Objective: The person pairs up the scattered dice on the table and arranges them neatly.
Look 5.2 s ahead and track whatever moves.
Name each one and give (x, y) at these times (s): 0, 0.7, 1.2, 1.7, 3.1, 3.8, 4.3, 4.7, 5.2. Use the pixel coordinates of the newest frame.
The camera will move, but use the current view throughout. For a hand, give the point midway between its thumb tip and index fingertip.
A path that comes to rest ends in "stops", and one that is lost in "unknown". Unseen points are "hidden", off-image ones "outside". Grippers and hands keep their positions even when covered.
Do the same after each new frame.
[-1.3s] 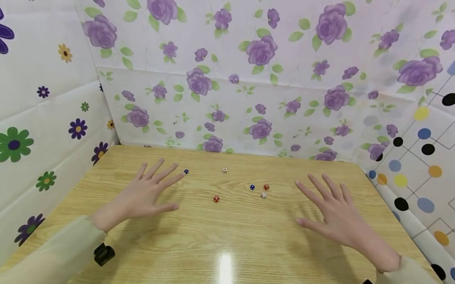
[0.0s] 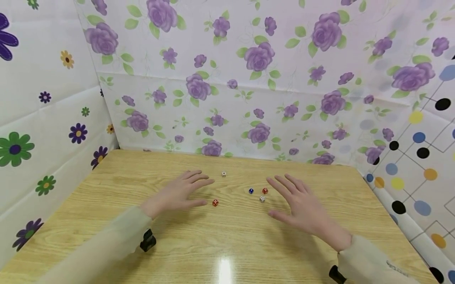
red die: (215, 203) (215, 203) (215, 203) (215, 204) (225, 213) (229, 219) stops
left hand: (208, 190) (216, 194) (216, 199) (214, 202) (222, 213) (226, 219) stops
right hand: (265, 194) (245, 199) (237, 205) (237, 205) (237, 214) (233, 218) (232, 220) stops

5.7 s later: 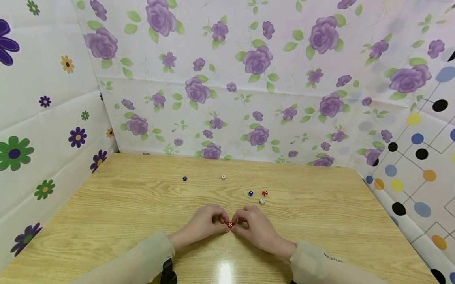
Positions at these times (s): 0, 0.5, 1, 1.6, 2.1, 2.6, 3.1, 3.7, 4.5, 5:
red die: (264, 193) (264, 193) (264, 193) (264, 193) (264, 193) (265, 193) (265, 193) (257, 205) (241, 222) (239, 226)
right hand: (230, 224) (230, 224) (241, 207) (259, 186) (261, 190) (261, 192) (262, 193) (253, 204) (238, 222) (236, 224)

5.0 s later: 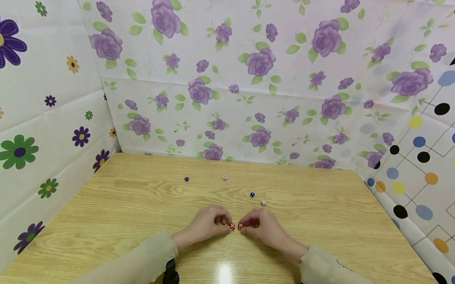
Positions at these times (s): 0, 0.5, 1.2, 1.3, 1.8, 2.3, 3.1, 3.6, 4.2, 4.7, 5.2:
right hand: (237, 225) (235, 226) (234, 227) (234, 226) (234, 226) (234, 227) (234, 227) (234, 226) (253, 198) (258, 198) (260, 201)

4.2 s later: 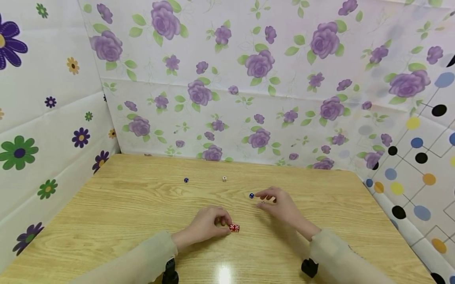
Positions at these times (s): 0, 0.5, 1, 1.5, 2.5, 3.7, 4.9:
white die: (263, 204) (263, 204) (263, 203) (261, 204) (238, 214) stops
right hand: (253, 198) (258, 199) (259, 202) (258, 204) (236, 214) stops

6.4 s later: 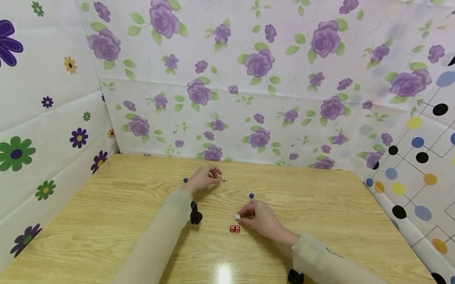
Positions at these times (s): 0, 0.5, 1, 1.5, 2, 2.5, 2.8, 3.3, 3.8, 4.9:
white die: (224, 179) (224, 179) (224, 180) (225, 187) (226, 195) (229, 207) (230, 211) (233, 215) stops
left hand: (219, 177) (222, 179) (222, 180) (222, 187) (224, 195) (226, 206) (228, 210) (230, 214) stops

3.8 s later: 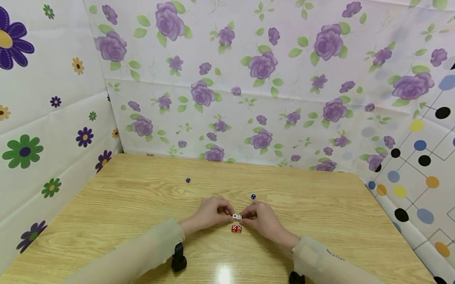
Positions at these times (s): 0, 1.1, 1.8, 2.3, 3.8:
left hand: (232, 215) (232, 216) (231, 216) (230, 213) (188, 179)

